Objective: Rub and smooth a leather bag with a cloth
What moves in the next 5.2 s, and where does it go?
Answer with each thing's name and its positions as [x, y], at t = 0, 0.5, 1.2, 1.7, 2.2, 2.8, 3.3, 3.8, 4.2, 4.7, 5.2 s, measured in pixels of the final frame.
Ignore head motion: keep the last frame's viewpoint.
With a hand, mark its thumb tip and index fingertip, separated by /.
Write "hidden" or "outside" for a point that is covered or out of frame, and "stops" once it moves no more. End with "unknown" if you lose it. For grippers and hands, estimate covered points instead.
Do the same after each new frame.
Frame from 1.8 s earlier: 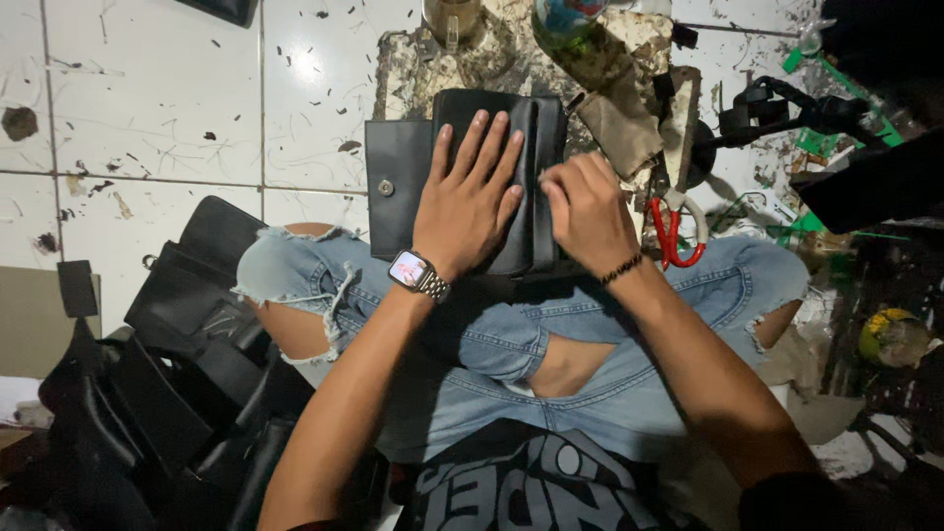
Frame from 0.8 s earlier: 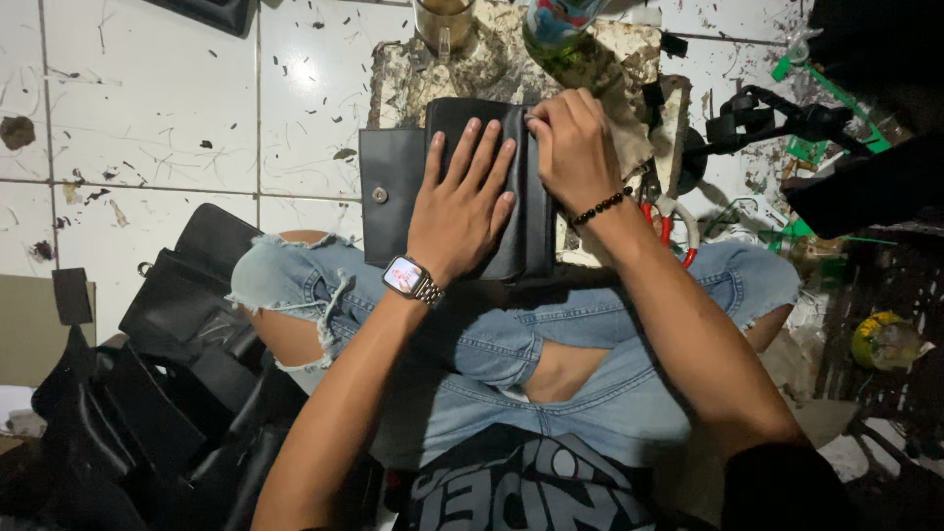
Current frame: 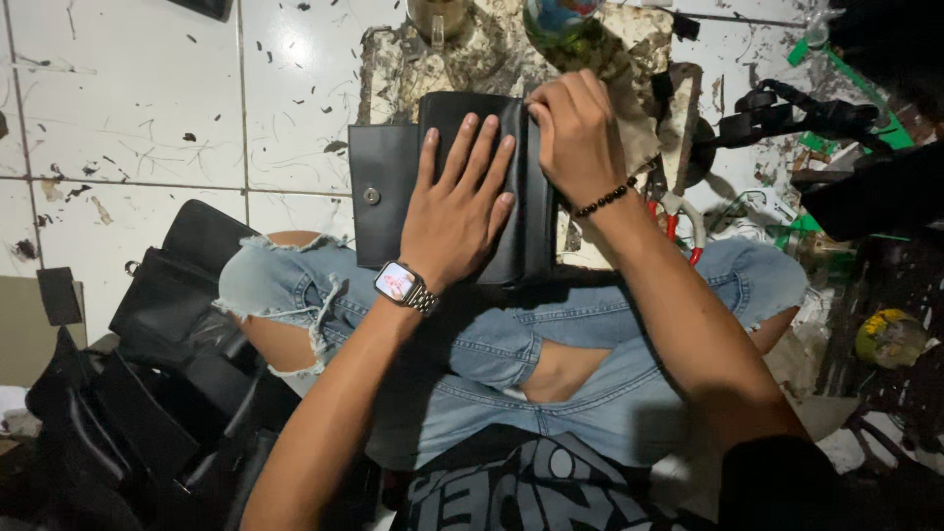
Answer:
right hand: [537, 95]/[536, 109] [548, 96]/[545, 101] [531, 107]/[527, 103] [535, 103]/[546, 102] [585, 82]/[601, 36] [513, 259]/[524, 210] [504, 215]/[530, 145] [501, 256]/[527, 189] [502, 232]/[526, 172] [522, 338]/[517, 287] [503, 170]/[530, 99]

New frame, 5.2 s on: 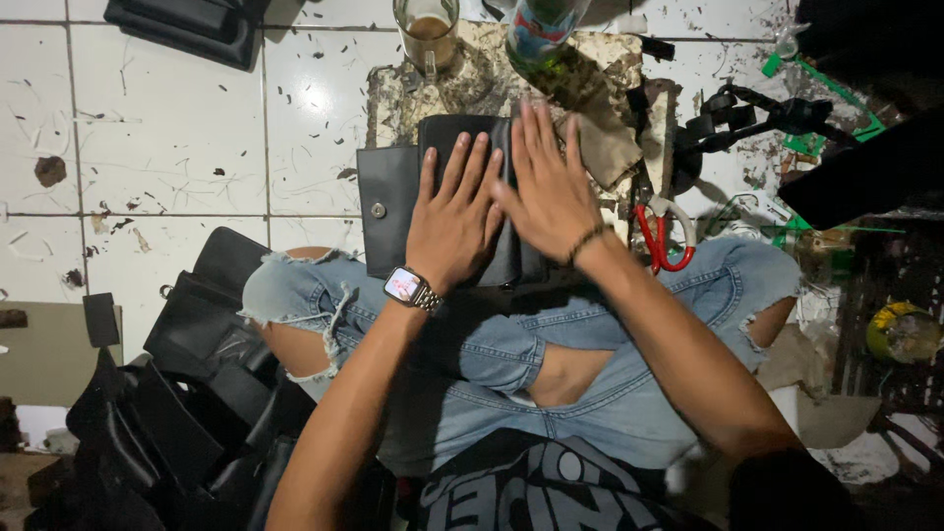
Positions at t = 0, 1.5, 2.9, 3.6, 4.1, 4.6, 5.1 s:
black leather bag: [459, 204] [460, 200] [459, 201] [460, 201] [464, 202] [501, 199] [500, 201]
left hand: [502, 201]/[500, 151] [506, 201]/[503, 150] [506, 203]/[503, 151] [508, 203]/[503, 151] [463, 182]/[432, 131] [597, 313]/[601, 249] [439, 251]/[414, 217]
right hand: [492, 181]/[513, 117] [579, 284]/[568, 271] [515, 296]/[516, 243] [511, 276]/[524, 272] [554, 245]/[561, 223] [653, 234]/[619, 212] [580, 236]/[616, 197]

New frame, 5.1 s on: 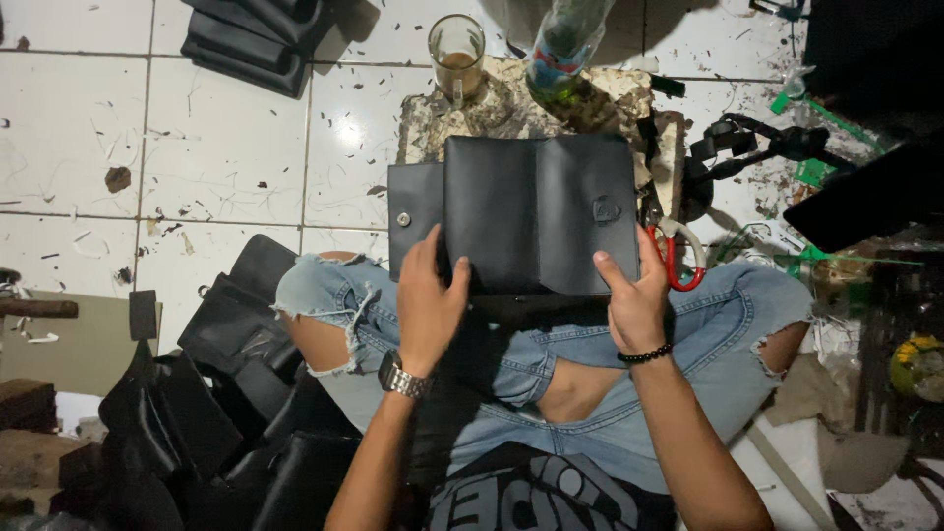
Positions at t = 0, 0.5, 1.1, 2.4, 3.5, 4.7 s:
black leather bag: [516, 215] [510, 217] [502, 222] [529, 239] [522, 233] [522, 232]
small beige rubbing piece: hidden hidden hidden hidden [520, 179] [510, 241]
left hand: [459, 258]/[438, 226] [521, 260]/[523, 214] [504, 202]/[520, 106] [535, 334]/[538, 365] [495, 208]/[503, 167] [496, 210]/[504, 168]
right hand: [592, 252]/[627, 219] [591, 259]/[631, 215] [541, 363]/[504, 331] [549, 233]/[550, 200] [520, 185]/[516, 171] [513, 240]/[509, 234]

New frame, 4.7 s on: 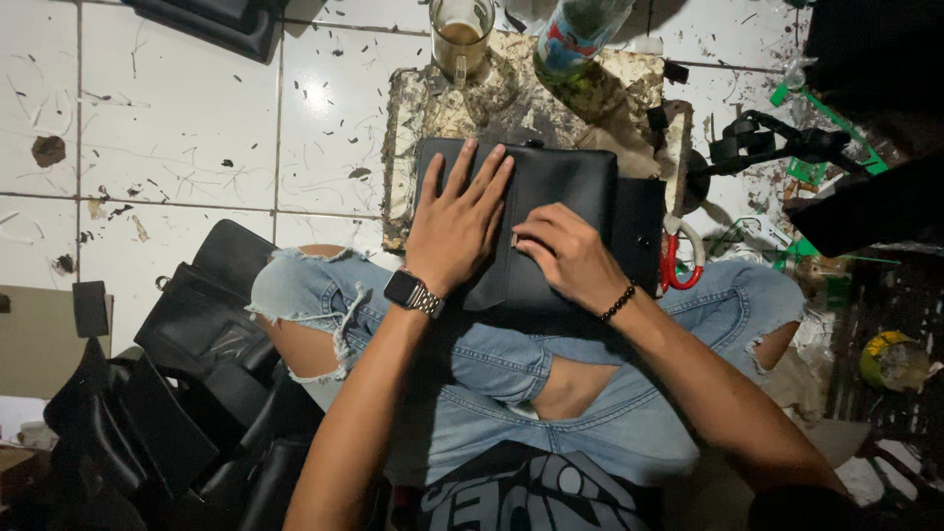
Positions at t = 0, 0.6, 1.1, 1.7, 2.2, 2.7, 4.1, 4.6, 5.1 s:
black leather bag: [531, 233] [533, 233] [537, 231] [536, 234] [538, 238] [541, 236] [513, 246] [510, 232] [505, 233]
small beige rubbing piece: [515, 240] [519, 230] [517, 250] [528, 232] [588, 261] [648, 290] [648, 248] [486, 268] [485, 266]
left hand: [502, 207]/[512, 161] [502, 208]/[514, 162] [504, 204]/[515, 160] [494, 197]/[491, 147] [479, 194]/[479, 148] [572, 303]/[603, 263] [399, 256]/[380, 239] [448, 206]/[384, 173] [342, 168]/[361, 182]
right hand: [519, 239]/[515, 232] [517, 232]/[519, 221] [516, 257]/[517, 249] [520, 237]/[527, 222] [553, 400]/[531, 382] [661, 290]/[643, 295] [648, 256]/[658, 246] [486, 270]/[487, 259] [485, 272]/[488, 257]

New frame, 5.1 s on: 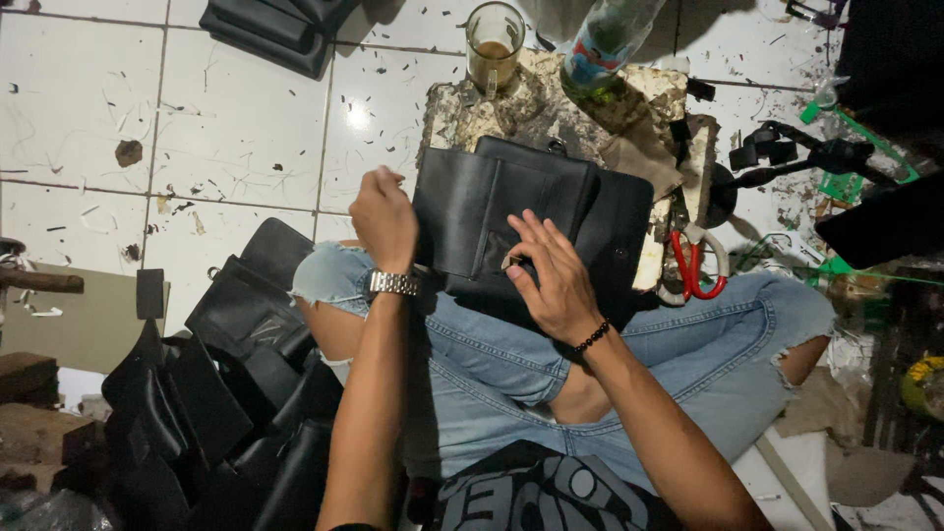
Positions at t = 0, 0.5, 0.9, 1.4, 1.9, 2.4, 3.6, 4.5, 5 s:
black leather bag: [528, 233] [530, 235] [531, 236] [531, 234] [530, 232] [531, 237] [508, 237] [513, 233] [526, 233]
small beige rubbing piece: [507, 263] [508, 262] [508, 263] [506, 262] [507, 262] [511, 266] hidden [473, 192] [483, 185]
left hand: [380, 171]/[397, 184] [361, 167]/[371, 187] [477, 226]/[428, 166] [475, 245]/[429, 167] [466, 325]/[477, 245] [433, 220]/[396, 202] [426, 212]/[413, 196] [455, 213]/[448, 193] [480, 195]/[470, 166]
right hand: [507, 268]/[511, 255] [509, 267]/[512, 255] [507, 268]/[511, 254] [507, 266]/[511, 254] [507, 266]/[511, 252] [512, 270]/[514, 256] [498, 161]/[490, 159] [481, 196]/[475, 183] [516, 195]/[505, 177]

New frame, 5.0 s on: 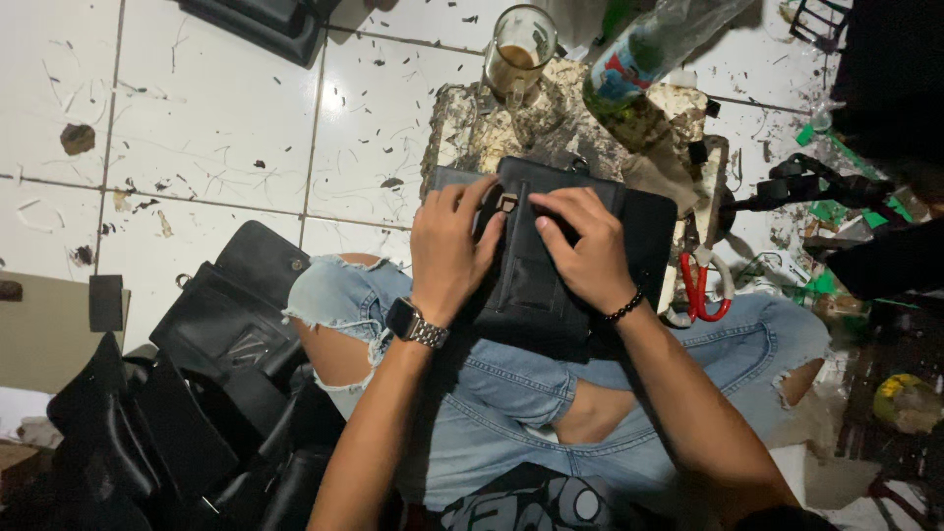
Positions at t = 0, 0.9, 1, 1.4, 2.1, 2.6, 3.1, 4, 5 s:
black leather bag: [550, 257] [552, 255] [553, 252] [555, 253] [556, 260] [556, 263] [559, 260] [568, 271] [561, 268]
left hand: [502, 214]/[494, 182] [494, 260]/[502, 233] [499, 258]/[503, 223] [503, 224]/[511, 205] [481, 309]/[497, 292] [487, 281]/[497, 263] [505, 209]/[511, 189] [489, 323]/[487, 314] [478, 273]/[464, 241]
right hand: [542, 215]/[531, 196] [539, 221]/[541, 192] [534, 226]/[539, 194] [534, 227]/[538, 187] [540, 226]/[530, 196] [542, 226]/[533, 194] [550, 220]/[538, 191] [543, 378]/[514, 369] [668, 172]/[680, 144]

